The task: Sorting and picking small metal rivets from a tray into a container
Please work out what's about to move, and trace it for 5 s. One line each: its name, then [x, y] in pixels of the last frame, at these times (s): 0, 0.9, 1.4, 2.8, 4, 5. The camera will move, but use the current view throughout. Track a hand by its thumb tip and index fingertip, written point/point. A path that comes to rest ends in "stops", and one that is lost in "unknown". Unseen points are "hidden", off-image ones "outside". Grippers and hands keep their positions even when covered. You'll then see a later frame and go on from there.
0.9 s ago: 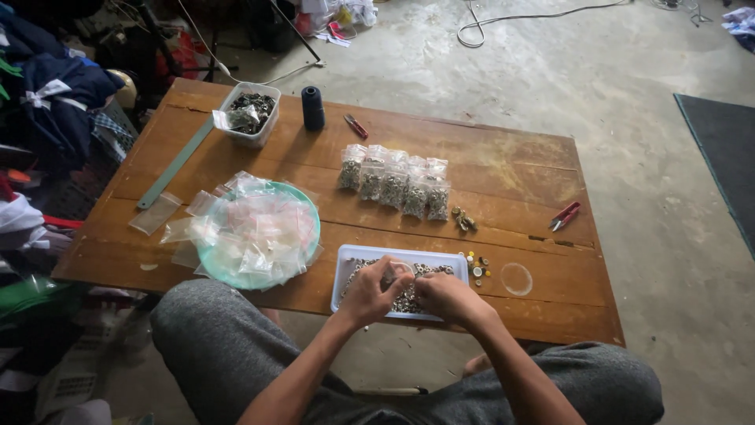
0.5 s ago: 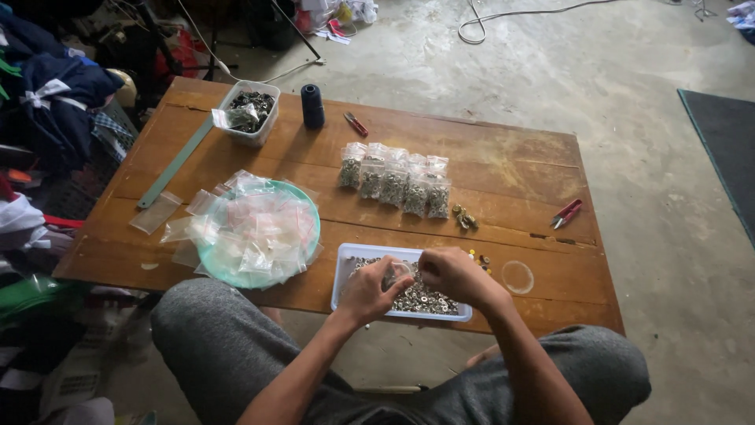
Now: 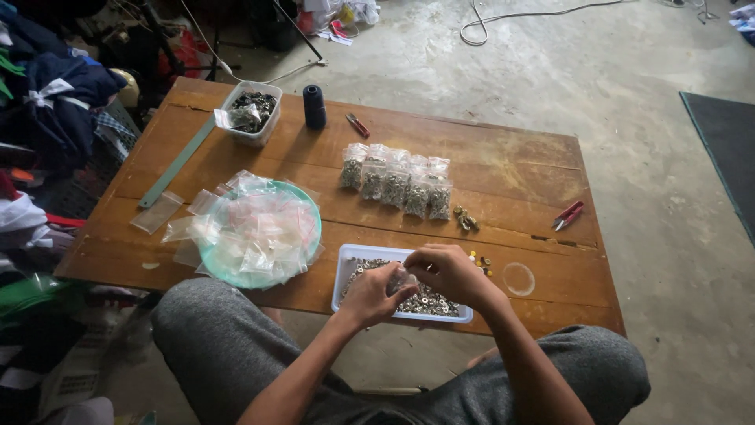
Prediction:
small clear plastic zip bag: [400, 281] [391, 269] [389, 266] [395, 272] [396, 272] [403, 275]
left hand: [418, 286]/[406, 280] [404, 278]/[398, 266] [408, 271]/[399, 264] [402, 282]/[404, 266] [413, 274]/[402, 264] [413, 287]/[407, 269]
right hand: [416, 272]/[408, 266] [432, 266]/[424, 263] [426, 300]/[425, 296] [430, 266]/[424, 262] [421, 270]/[428, 264] [422, 253]/[418, 250]

